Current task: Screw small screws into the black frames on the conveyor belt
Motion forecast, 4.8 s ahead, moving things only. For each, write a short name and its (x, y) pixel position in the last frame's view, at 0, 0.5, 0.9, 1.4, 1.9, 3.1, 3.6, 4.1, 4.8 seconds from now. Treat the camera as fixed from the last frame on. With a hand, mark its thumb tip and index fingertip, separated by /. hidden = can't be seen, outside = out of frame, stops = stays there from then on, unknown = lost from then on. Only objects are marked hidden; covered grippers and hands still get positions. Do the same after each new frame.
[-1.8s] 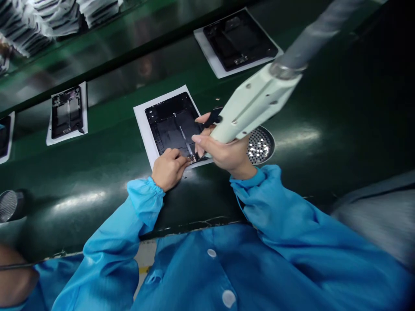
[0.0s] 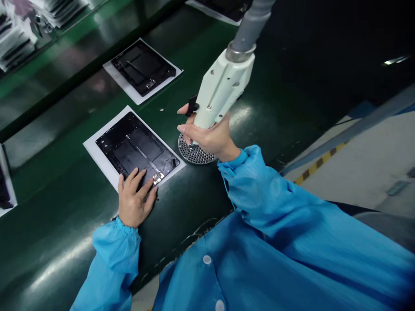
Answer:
pale green electric screwdriver: (220, 89) (215, 92) (232, 82) (149, 155) (146, 161) (236, 67) (222, 77) (220, 74) (218, 69)
black tablet frame on white sheet: (137, 151) (137, 151) (137, 151) (137, 151) (137, 151) (94, 157) (64, 157) (30, 156) (30, 156)
black tablet frame on white sheet: (143, 68) (143, 68) (143, 68) (143, 68) (143, 68) (143, 68) (143, 68) (98, 96) (132, 135)
left hand: (154, 188)/(153, 180) (153, 188)/(154, 180) (154, 188)/(153, 180) (153, 194)/(152, 182) (153, 195)/(152, 183) (66, 179)/(55, 185) unknown
right hand: (173, 126)/(178, 115) (173, 126)/(180, 118) (167, 129)/(176, 118) (121, 189)/(125, 172) (124, 194)/(127, 189) (201, 96)/(211, 85) (198, 98)/(205, 90) unknown

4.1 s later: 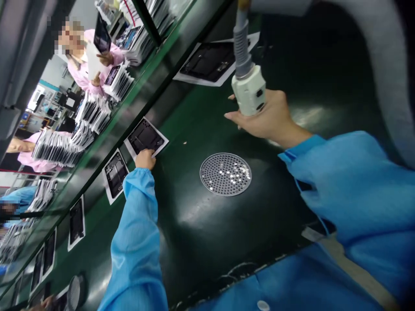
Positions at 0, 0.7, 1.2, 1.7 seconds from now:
pale green electric screwdriver: (248, 91) (242, 90) (230, 118) (227, 121)
black tablet frame on white sheet: (145, 139) (162, 164) (170, 175) (170, 178)
left hand: (153, 158)/(155, 152) (175, 191)/(178, 187) (188, 204)/(190, 201) (189, 205)/(191, 201)

